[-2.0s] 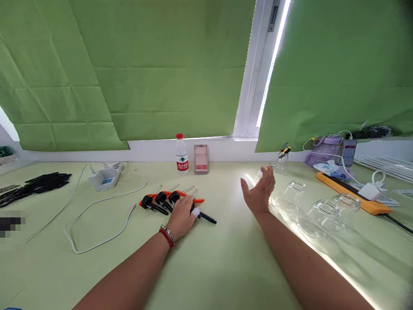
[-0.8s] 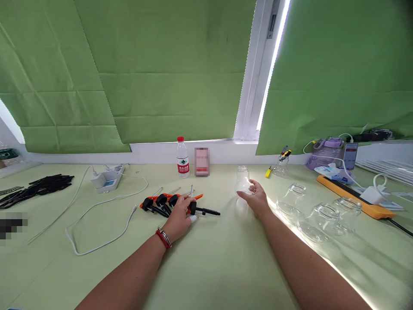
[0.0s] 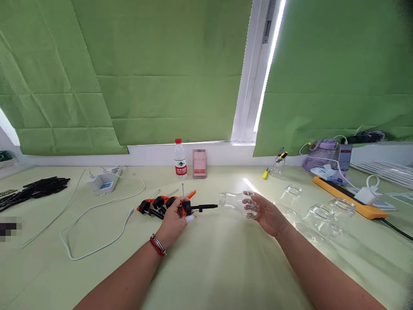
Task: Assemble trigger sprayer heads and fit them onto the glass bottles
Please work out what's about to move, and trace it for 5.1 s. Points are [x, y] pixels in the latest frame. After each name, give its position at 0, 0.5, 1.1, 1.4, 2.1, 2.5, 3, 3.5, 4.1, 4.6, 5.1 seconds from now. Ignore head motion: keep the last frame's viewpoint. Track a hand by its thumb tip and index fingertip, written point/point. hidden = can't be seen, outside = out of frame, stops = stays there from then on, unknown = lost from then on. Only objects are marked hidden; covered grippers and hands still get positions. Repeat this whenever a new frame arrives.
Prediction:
black and orange trigger sprayer head: [189, 208] [192, 209] [198, 221] [197, 223] [195, 223] [195, 223] [198, 226] [196, 223] [196, 222] [194, 221] [194, 220]
clear glass bottle: [239, 203] [238, 210] [225, 223] [223, 225] [223, 224] [223, 225] [225, 228] [223, 223] [222, 223] [221, 221] [220, 219]
left hand: [198, 216]/[190, 203] [200, 219]/[193, 205] [209, 234]/[200, 216] [209, 239]/[204, 218] [209, 237]/[203, 219] [212, 238]/[204, 220] [213, 243]/[205, 222] [211, 239]/[203, 221] [211, 238]/[202, 221] stops
right hand: [251, 197]/[246, 194] [247, 199]/[241, 198] [234, 212]/[228, 207] [232, 215]/[226, 210] [233, 239]/[229, 209] [232, 242]/[228, 211] [233, 206]/[229, 220] [232, 223]/[226, 209] [233, 223]/[224, 208] [232, 222]/[225, 203] [233, 223]/[226, 201]

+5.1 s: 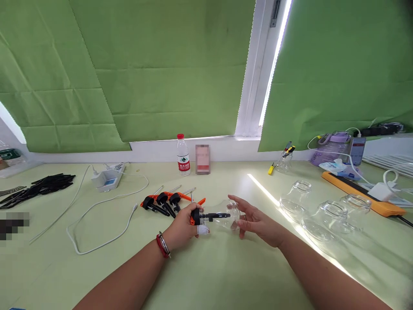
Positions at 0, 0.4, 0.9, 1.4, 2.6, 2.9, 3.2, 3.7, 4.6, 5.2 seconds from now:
black and orange trigger sprayer head: [197, 216] [198, 218] [198, 217] [199, 219] [198, 217] [198, 217] [198, 217] [198, 218] [197, 216] [206, 210]
clear glass bottle: [224, 215] [226, 217] [224, 215] [227, 219] [226, 217] [225, 215] [225, 216] [225, 216] [225, 227] [227, 227]
left hand: [214, 231]/[204, 215] [215, 233]/[204, 216] [214, 231]/[204, 216] [214, 236]/[205, 217] [214, 235]/[207, 212] [214, 234]/[207, 212] [214, 233]/[207, 212] [214, 235]/[207, 213] [210, 225]/[202, 216] [211, 226]/[202, 196]
right hand: [238, 220]/[230, 197] [238, 211]/[229, 203] [238, 218]/[230, 197] [237, 216]/[229, 202] [237, 214]/[228, 203] [238, 217]/[229, 199] [238, 214]/[228, 200] [238, 209]/[228, 203] [231, 220]/[224, 216] [231, 242]/[222, 208]

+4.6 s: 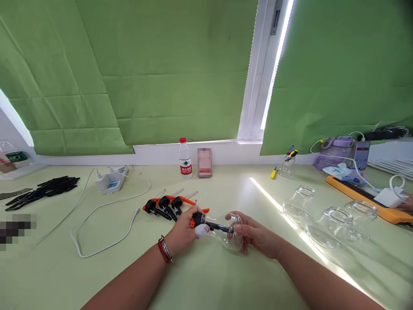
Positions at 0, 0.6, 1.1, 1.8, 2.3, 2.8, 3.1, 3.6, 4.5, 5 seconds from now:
black and orange trigger sprayer head: [199, 220] [208, 214] [253, 180] [262, 171] stops
black and orange trigger sprayer head: [177, 202] [177, 202] [177, 203] [188, 212] [191, 214] [197, 211] [196, 207] [204, 217] [207, 222] [208, 224]
clear glass bottle: [227, 232] [229, 232] [248, 195] [256, 187] stops
clear glass bottle: [299, 204] [299, 204] [299, 204] [299, 204] [299, 204] [272, 203] [257, 202] [237, 227] stops
left hand: [212, 230]/[204, 220] [213, 231]/[204, 200] [172, 206]/[178, 197] [194, 212]/[192, 206] [192, 221]/[194, 205] [202, 220]/[200, 205] [203, 216]/[200, 201] [211, 230]/[210, 210] [215, 237]/[214, 213] [217, 239]/[216, 216]
right hand: [233, 225]/[227, 220] [233, 247]/[224, 213] [247, 202]/[249, 189] [257, 193]/[271, 180] [285, 194]/[313, 178] unknown

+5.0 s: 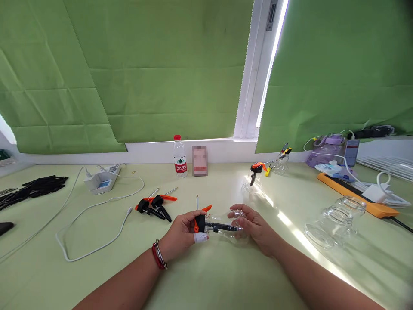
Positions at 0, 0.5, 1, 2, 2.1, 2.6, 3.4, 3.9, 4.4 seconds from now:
left hand: [211, 239]/[210, 215] [210, 239]/[211, 215] [210, 240]/[210, 215] [211, 239]/[211, 215] [211, 239]/[211, 215] [210, 236]/[209, 214] [207, 230]/[206, 209] stops
right hand: [236, 217]/[232, 210] [237, 216]/[231, 210] [237, 216]/[231, 210] [236, 215]/[231, 210] [237, 215]/[231, 210] [239, 229]/[232, 209] [241, 209]/[230, 218] [241, 208]/[230, 223] [239, 212]/[229, 216]

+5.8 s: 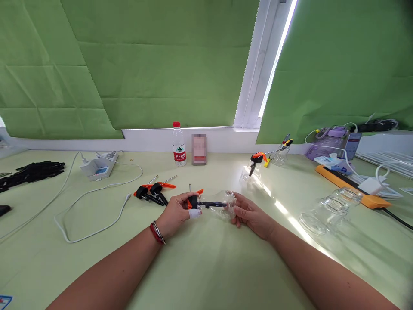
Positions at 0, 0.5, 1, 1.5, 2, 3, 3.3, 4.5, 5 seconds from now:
black and orange trigger sprayer head: [195, 202] [196, 203] [196, 203] [195, 203] [197, 204] [197, 205] [195, 203] [200, 199] [250, 178]
clear glass bottle: [221, 206] [223, 206] [223, 206] [222, 206] [224, 207] [225, 209] [223, 205] [224, 214] [240, 194]
left hand: [203, 213]/[202, 196] [204, 214]/[203, 195] [204, 214]/[202, 196] [204, 214]/[202, 195] [205, 216]/[203, 197] [205, 219]/[203, 197] [204, 216]/[202, 196] [204, 210]/[202, 186] [178, 190]/[175, 178]
right hand: [234, 206]/[226, 195] [235, 199]/[225, 201] [236, 198]/[224, 200] [234, 201]/[225, 195] [235, 198]/[225, 196] [237, 196]/[224, 196] [232, 211]/[228, 187] [228, 227]/[224, 199] [237, 202]/[244, 190]

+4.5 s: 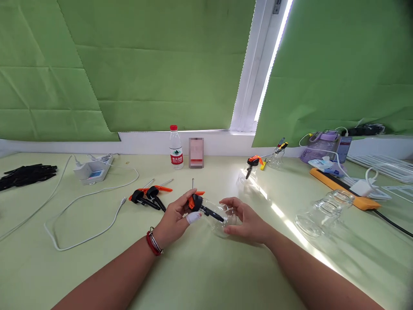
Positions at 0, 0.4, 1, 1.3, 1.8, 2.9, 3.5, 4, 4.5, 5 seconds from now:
black and orange trigger sprayer head: [197, 203] [247, 181] [274, 172] stops
black and orange trigger sprayer head: [152, 193] [152, 193] [169, 200] [179, 206] [183, 209] [191, 210] [190, 209] [188, 205] [193, 207] [198, 212]
clear glass bottle: [221, 218] [237, 198] [266, 189] stops
clear glass bottle: [317, 217] [317, 217] [317, 217] [317, 217] [317, 217] hidden [226, 198] [234, 198] [231, 208] [225, 213]
left hand: [201, 214]/[199, 189] [175, 194]/[172, 181] [176, 200]/[176, 196] [184, 203]/[184, 204] [192, 212]/[190, 199] [195, 222]/[197, 205] [197, 219]/[198, 205] [194, 215]/[194, 200] [197, 218]/[199, 201] [203, 225]/[206, 206]
right hand: [225, 231]/[221, 202] [234, 205]/[241, 193] [261, 194]/[272, 183] [261, 190]/[285, 177] unknown

